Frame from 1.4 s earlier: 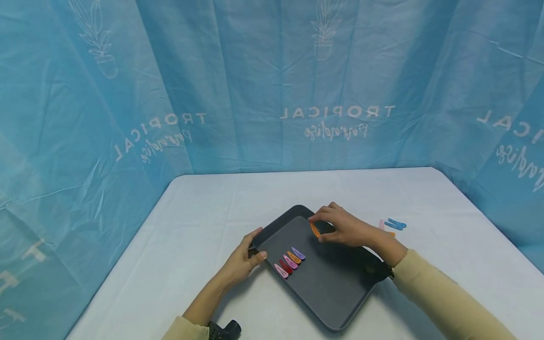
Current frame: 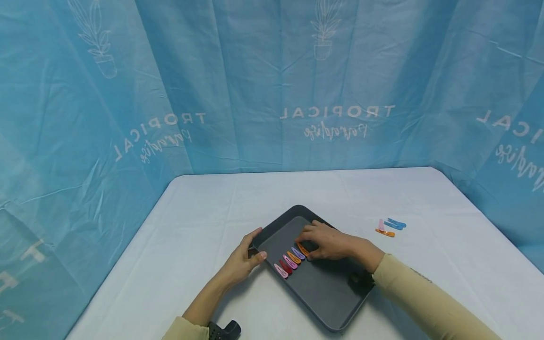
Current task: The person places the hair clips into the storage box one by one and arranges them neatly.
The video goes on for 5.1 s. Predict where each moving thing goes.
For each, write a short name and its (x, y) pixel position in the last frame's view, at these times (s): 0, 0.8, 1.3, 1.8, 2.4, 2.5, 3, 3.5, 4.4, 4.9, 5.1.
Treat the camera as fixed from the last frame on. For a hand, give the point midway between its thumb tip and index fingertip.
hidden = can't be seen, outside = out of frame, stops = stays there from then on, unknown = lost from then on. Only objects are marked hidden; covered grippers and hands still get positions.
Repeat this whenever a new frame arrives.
right hand: (294, 250) (294, 250) (295, 251) (303, 236) (331, 212) (336, 211) (357, 210) (368, 216) (373, 224) stops

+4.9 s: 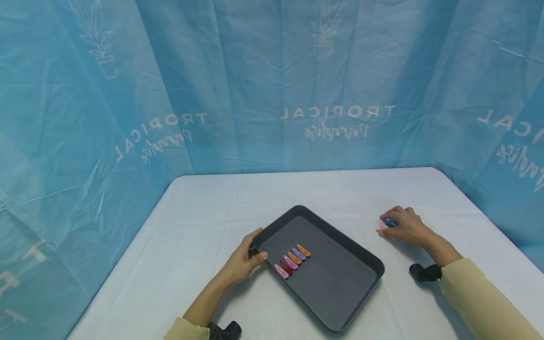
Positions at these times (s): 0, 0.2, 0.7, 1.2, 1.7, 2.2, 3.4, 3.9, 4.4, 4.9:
light pink hair clip: (382, 225) (382, 225) (379, 224) (371, 216) (353, 209) (331, 213) (310, 240) (308, 245) stops
right hand: (372, 225) (372, 225) (371, 221) (363, 216) (345, 210) (323, 214) (301, 240) (299, 246) stops

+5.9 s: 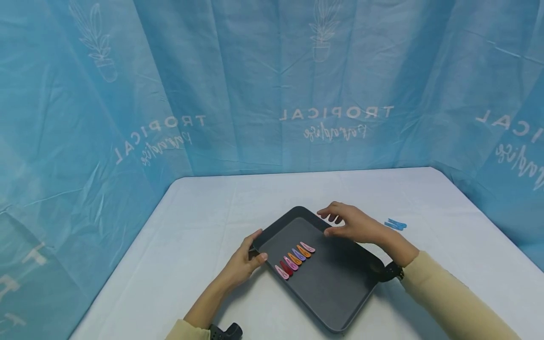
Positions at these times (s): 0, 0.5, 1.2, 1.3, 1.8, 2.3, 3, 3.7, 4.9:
orange hair clip: (386, 233) (386, 233) (386, 233) (386, 233) (386, 233) (386, 234) (386, 233) (385, 233) (374, 224)
right hand: (314, 224) (339, 218) (369, 225) (371, 226) (378, 233) (378, 236) (379, 233) (377, 231) (365, 223)

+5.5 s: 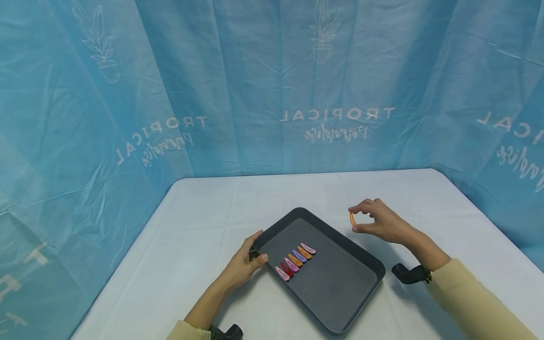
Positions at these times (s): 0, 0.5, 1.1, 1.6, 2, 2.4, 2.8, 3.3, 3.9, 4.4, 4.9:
orange hair clip: (353, 219) (335, 221) (318, 226) (315, 233) (314, 239) (313, 244) stops
right hand: (344, 220) (326, 221) (309, 225) (305, 232) (305, 238) (304, 243) (304, 244) (304, 245) (307, 236) (324, 221) (345, 218)

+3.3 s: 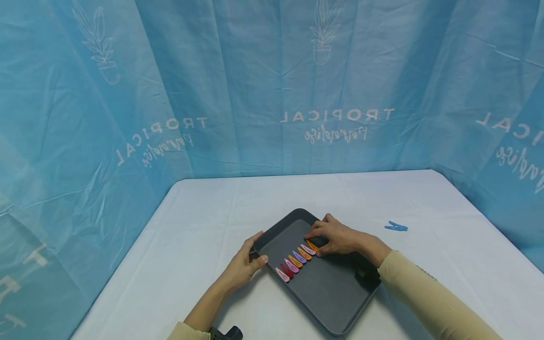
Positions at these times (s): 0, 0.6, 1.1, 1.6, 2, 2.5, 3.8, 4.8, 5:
right hand: (304, 246) (307, 237) (324, 222) (345, 219) (362, 219) (378, 223) (382, 230) stops

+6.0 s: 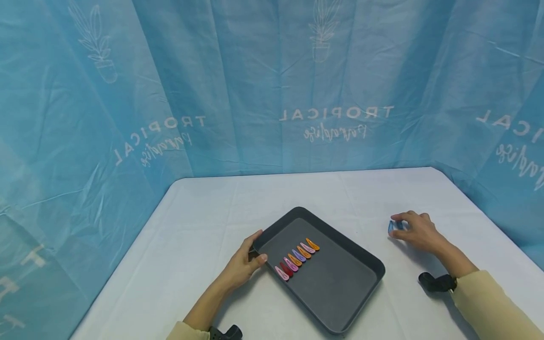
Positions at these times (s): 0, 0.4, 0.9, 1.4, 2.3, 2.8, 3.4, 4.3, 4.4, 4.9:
blue hair clip: (391, 228) (391, 228) (391, 227) (389, 226) (353, 211) (334, 215) (321, 225) (318, 240) stops
right hand: (383, 225) (383, 226) (382, 226) (381, 224) (345, 211) (325, 214) (312, 225) (308, 239) stops

